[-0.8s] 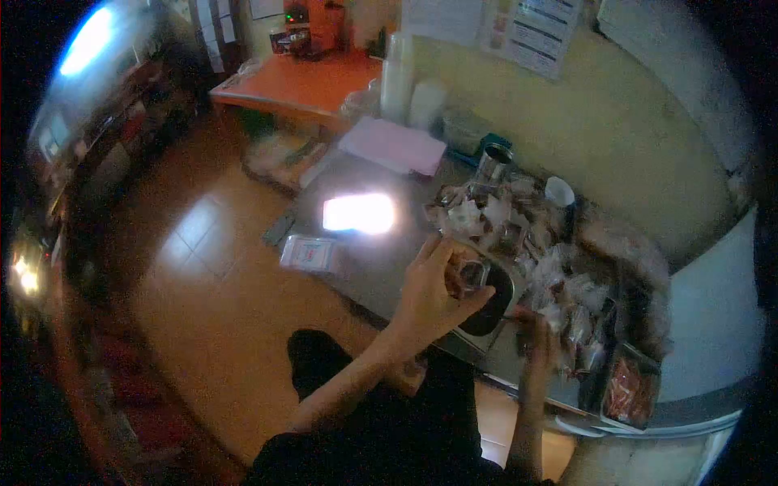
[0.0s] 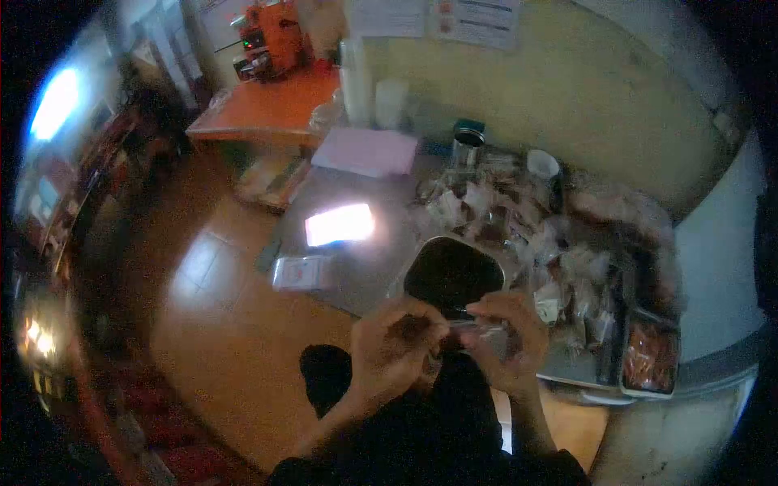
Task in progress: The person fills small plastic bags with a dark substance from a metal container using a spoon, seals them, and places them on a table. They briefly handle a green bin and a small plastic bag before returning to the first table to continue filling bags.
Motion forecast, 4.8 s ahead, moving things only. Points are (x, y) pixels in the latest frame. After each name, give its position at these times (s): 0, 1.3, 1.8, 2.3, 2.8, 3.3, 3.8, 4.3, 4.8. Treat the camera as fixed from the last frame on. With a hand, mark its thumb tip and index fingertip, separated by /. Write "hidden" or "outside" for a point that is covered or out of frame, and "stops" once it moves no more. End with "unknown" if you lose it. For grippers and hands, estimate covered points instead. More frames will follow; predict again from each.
small plastic bag of dark filling: (462, 333) (505, 333) (336, 331) hidden hidden hidden hidden hidden hidden
clear packet of plastic bags: (301, 272) (301, 272) (301, 272) (312, 272) (322, 279) (324, 278) (329, 270) stops
left hand: (442, 328)/(437, 320) (485, 328)/(482, 309) (353, 322)/(353, 307) (311, 292)/(293, 256) (326, 298)/(313, 261) (329, 295)/(314, 259) (319, 279)/(313, 259) (319, 273)/(305, 256) (325, 278)/(320, 261)
right hand: (467, 328)/(477, 314) (518, 340)/(526, 324) (500, 301)/(501, 284) (331, 275)/(340, 278) (324, 269)/(329, 261) (327, 271)/(332, 265) (323, 272)/(329, 271) (329, 272)/(336, 265) (325, 275)/(327, 261)

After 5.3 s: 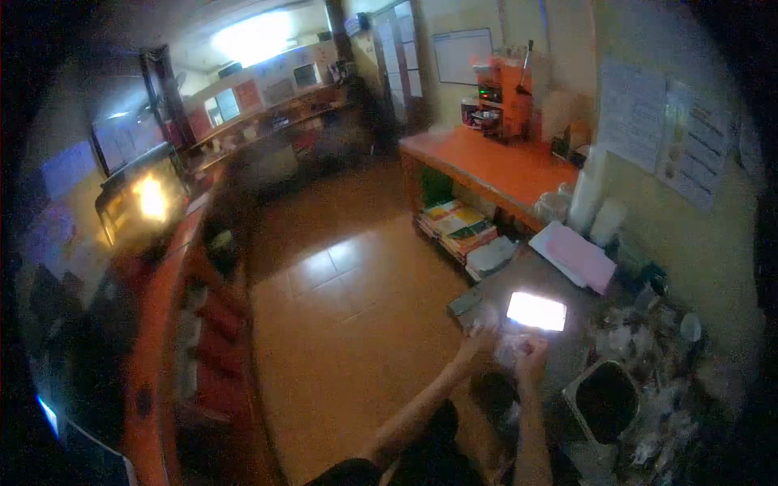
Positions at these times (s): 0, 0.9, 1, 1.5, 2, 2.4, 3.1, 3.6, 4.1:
clear packet of plastic bags: (506, 346) (507, 346) (501, 345) (480, 333) (476, 332) (484, 343) (498, 342) (518, 345) (518, 345)
stack of small red-striped zip bags: hidden (535, 351) (535, 350) (531, 351) (536, 356) (540, 359) (552, 360) (561, 364) (561, 364)
single empty small plastic bag: hidden hidden hidden hidden hidden hidden hidden (502, 367) (513, 411)
left hand: (499, 353)/(498, 324) (502, 367)/(499, 327) (478, 360)/(474, 327) (488, 349)/(478, 316) (482, 347)/(475, 322) (486, 358)/(476, 326) (511, 362)/(507, 330) (497, 365)/(500, 354) (507, 404)/(513, 397)
right hand: (514, 343)/(519, 343) (532, 346)/(562, 333) (534, 348)/(565, 334) (543, 353)/(564, 342) (547, 336)/(554, 325) (516, 364)/(530, 352) (544, 354)/(550, 351) (506, 377)/(505, 370) (515, 432)/(518, 417)

